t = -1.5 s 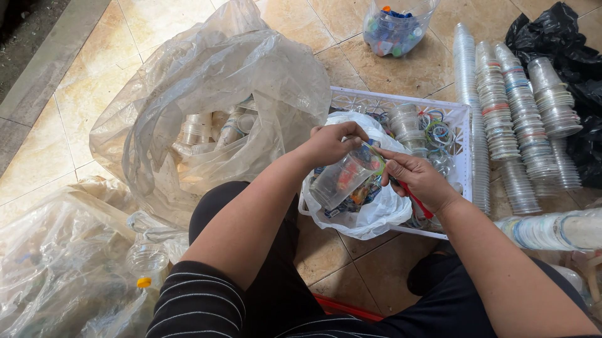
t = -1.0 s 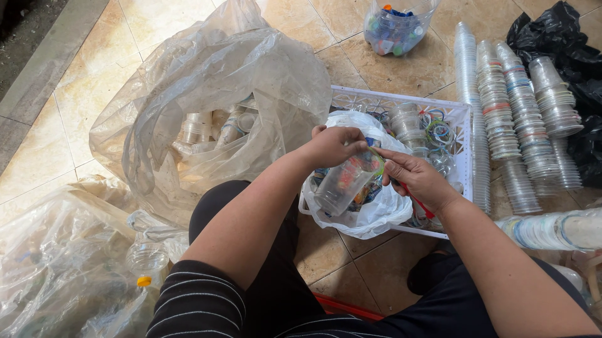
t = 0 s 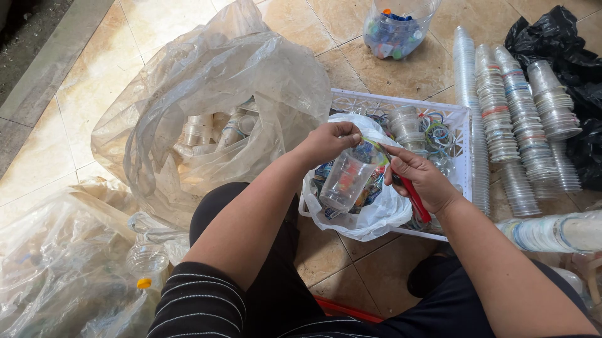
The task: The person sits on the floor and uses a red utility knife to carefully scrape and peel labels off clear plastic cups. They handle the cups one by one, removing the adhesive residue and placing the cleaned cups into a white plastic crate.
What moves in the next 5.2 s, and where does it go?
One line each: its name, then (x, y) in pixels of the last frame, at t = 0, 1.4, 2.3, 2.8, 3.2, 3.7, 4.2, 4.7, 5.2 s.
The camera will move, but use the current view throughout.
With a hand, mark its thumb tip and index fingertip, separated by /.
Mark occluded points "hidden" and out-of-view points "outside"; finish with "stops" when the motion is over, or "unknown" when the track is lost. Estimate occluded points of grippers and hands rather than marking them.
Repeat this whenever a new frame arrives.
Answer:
red utility knife: (414, 196) (419, 200) (423, 194) (426, 201) (427, 201) (425, 194) (426, 201) (425, 206) (424, 196)
clear plastic cup with yellow-green rim: (349, 179) (352, 186) (361, 173) (359, 184) (360, 177) (365, 173) (359, 180) (359, 180) (365, 167)
left hand: (356, 135)/(360, 143) (360, 143)/(360, 149) (359, 128)/(365, 136) (366, 144)/(366, 149) (368, 137)/(369, 143) (367, 130)/(369, 138) (368, 138)/(370, 146) (369, 140)/(370, 147) (359, 123)/(364, 129)
right hand: (397, 158)/(384, 146) (394, 164)/(382, 151) (415, 155)/(405, 142) (406, 164)/(394, 151) (412, 158)/(405, 147) (414, 157)/(400, 142) (402, 160)/(390, 145) (400, 160)/(390, 148) (415, 153)/(406, 140)

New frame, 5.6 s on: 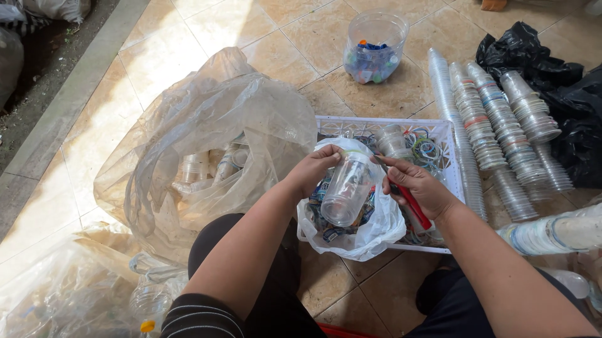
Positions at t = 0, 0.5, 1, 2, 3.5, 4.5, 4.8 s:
red utility knife: (411, 202) (385, 185) (414, 210) (411, 206) (401, 209) stops
clear plastic cup with yellow-green rim: (349, 190) (343, 200) (349, 193) (339, 198) (335, 196) (329, 200) (329, 200)
left hand: (339, 154)/(346, 157) (353, 163)/(352, 167) (351, 156)/(351, 160) (346, 160)/(350, 162) (347, 165)/(345, 167) (347, 172)/(343, 172) (346, 172)/(344, 172)
right hand: (393, 168)/(380, 158) (376, 176)/(367, 164) (393, 171)/(390, 163) (381, 175)/(367, 163) (373, 179)/(360, 164) (370, 184)/(355, 172) (370, 185)/(356, 172)

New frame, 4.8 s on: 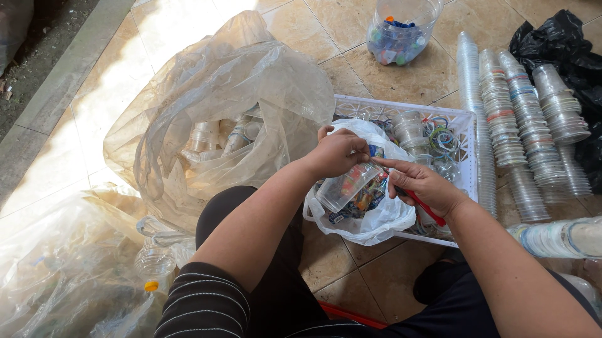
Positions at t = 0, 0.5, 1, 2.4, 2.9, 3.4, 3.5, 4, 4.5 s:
red utility knife: (422, 205) (382, 168) (417, 196) (429, 199) (421, 167) (401, 162) (415, 161) outside outside
clear plastic cup with yellow-green rim: (347, 184) (347, 186) (356, 177) (358, 156) (366, 164) (367, 155) (378, 151) outside (583, 297)
left hand: (369, 157)/(365, 158) (368, 159)/(364, 159) (357, 136)/(361, 143) (342, 124)/(343, 125) (340, 147)/(337, 146) (336, 144)/(332, 149) (336, 140)/(335, 148) (352, 140)/(355, 149) (381, 160)/(383, 171)
right hand: (393, 173)/(379, 159) (385, 171)/(377, 158) (402, 161)/(392, 149) (410, 153)/(401, 148) (397, 163)/(406, 149) (376, 169)/(400, 145) (388, 163)/(416, 143) outside (590, 303)/outside

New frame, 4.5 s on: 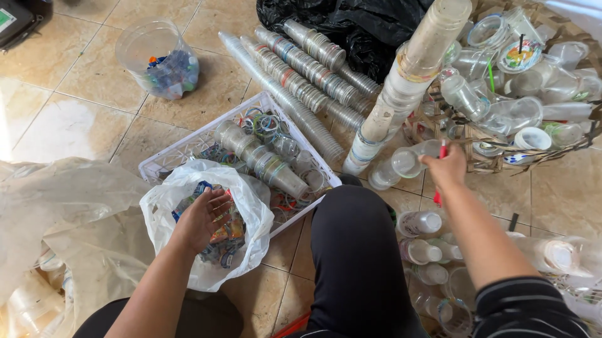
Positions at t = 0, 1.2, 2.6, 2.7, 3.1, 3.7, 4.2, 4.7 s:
red utility knife: (441, 169) (387, 150) (273, 172) (273, 171) (270, 173) (270, 176) (270, 176) (264, 167)
clear plastic cup with yellow-green rim: (416, 159) (371, 163) stops
left hand: (207, 187)/(222, 191) (201, 175)/(216, 176) (209, 189)/(217, 191) (208, 189)/(216, 192) (209, 192)/(214, 193) (199, 191)/(208, 193) stops
right hand: (420, 159)/(440, 146) (361, 150)/(365, 138) (261, 184)/(279, 166) (262, 184)/(279, 166) (258, 184)/(276, 167) (261, 188)/(277, 170) (263, 189)/(279, 164) (255, 185)/(273, 165)

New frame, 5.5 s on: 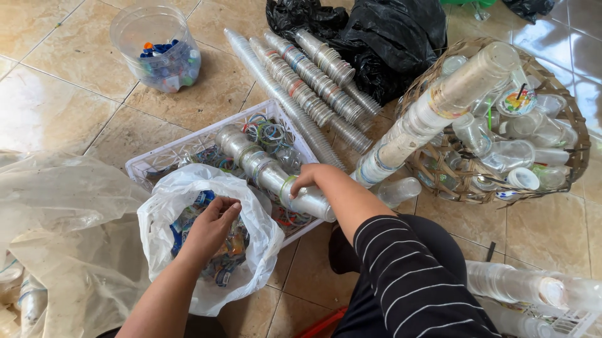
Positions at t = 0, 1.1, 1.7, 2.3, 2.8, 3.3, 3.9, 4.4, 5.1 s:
red utility knife: hidden (285, 182) (328, 146) (316, 158) (278, 185) (263, 211) (238, 196) (238, 199) (253, 209)
clear plastic cup with green rim: (314, 203) (305, 206) (340, 175) (280, 160) (216, 179) (217, 222) (217, 225) (223, 229) (207, 232)
clear plastic cup with lime rim: (293, 191) (276, 195) (278, 184) (288, 219) stops
short stack of clear plastic cups: (252, 161) (241, 151) stops
left hand: (237, 205)/(239, 204) (267, 208)/(260, 205) (263, 201)/(257, 199) (292, 188)/(245, 149) (235, 196)/(182, 162) (211, 213)/(197, 189) (212, 210)/(200, 194) (216, 202)/(211, 198) (197, 213)/(193, 211)
right hand: (294, 200)/(305, 184) (280, 211)/(274, 174) (316, 172)/(323, 143) (281, 174)/(281, 112) (245, 172)/(240, 137) (242, 211)/(217, 180) (242, 202)/(224, 190) (244, 204)/(229, 196) (220, 213)/(207, 199)

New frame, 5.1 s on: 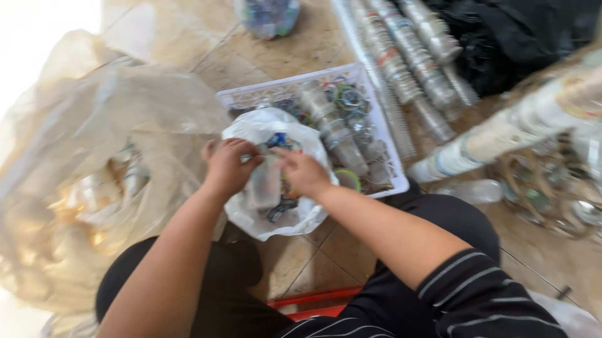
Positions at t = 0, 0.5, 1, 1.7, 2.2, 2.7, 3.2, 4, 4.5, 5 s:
red utility knife: (315, 169) (323, 179) (326, 178) (327, 175) (288, 152) (344, 177) (325, 173) (337, 173) (323, 165) (343, 180)
clear plastic cup with green rim: (264, 180) (266, 176) (269, 176) (270, 176) (269, 180) (267, 172) (274, 168) (283, 169) (280, 174) (276, 177)
left hand: (260, 160)/(256, 158) (252, 147)/(251, 146) (253, 146)/(256, 147) (255, 145)/(258, 145) (271, 150)/(269, 150) (267, 149)/(263, 148) (250, 138)/(256, 141) (261, 138)/(265, 140) (265, 149)/(269, 141) (270, 143)/(271, 145)
right hand: (281, 165)/(272, 149) (294, 148)/(281, 137) (292, 151)/(278, 139) (299, 150)/(286, 143) (292, 157)/(285, 146) (310, 138)/(304, 131) (304, 145)/(287, 132) (306, 143)/(293, 134) (305, 148)/(293, 140) (300, 150)/(290, 143)

